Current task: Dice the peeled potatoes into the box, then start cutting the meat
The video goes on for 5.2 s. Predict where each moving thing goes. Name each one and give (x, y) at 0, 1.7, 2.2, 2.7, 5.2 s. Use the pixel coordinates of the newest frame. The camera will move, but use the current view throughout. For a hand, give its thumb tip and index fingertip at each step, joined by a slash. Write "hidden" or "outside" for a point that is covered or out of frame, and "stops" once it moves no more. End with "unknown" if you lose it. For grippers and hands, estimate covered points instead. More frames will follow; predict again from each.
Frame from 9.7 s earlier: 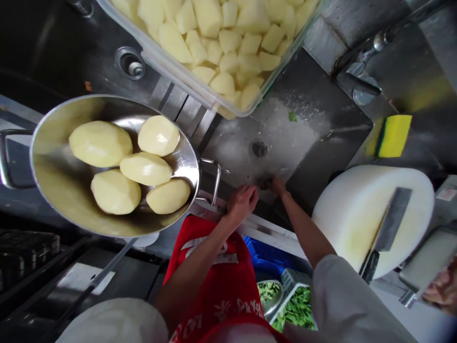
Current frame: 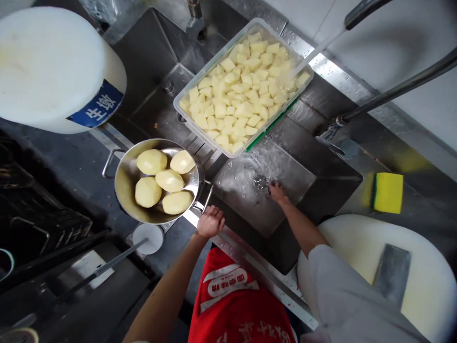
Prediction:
round metal sink strainer: hidden (307, 108) (307, 108) (307, 108) (271, 200)

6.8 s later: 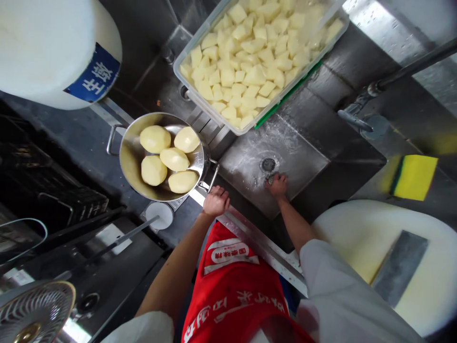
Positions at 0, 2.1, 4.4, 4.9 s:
round metal sink strainer: (271, 180) (268, 163) (261, 179) (261, 179)
right hand: (267, 181)/(274, 176) (266, 177)/(266, 171) (254, 182)/(255, 188) (288, 183)/(297, 179)

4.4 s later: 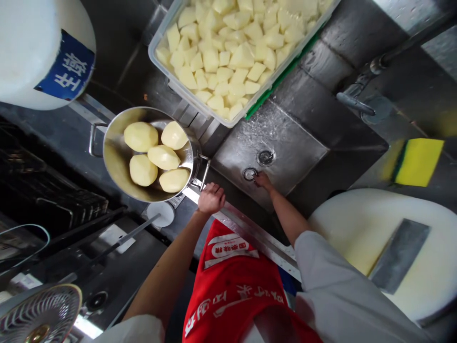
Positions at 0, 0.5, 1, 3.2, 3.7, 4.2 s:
right hand: (251, 176)/(253, 183) (286, 175)/(295, 170) unknown

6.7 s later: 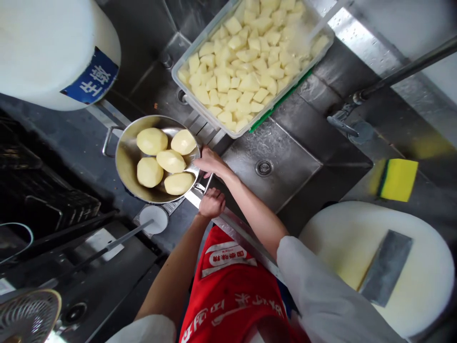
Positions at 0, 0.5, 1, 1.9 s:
steel pot of whole peeled potatoes: (158, 159) (187, 175) (259, 203) hidden
right hand: (188, 163)/(193, 154) (217, 183)/(218, 168) (292, 224)/(294, 220) unknown

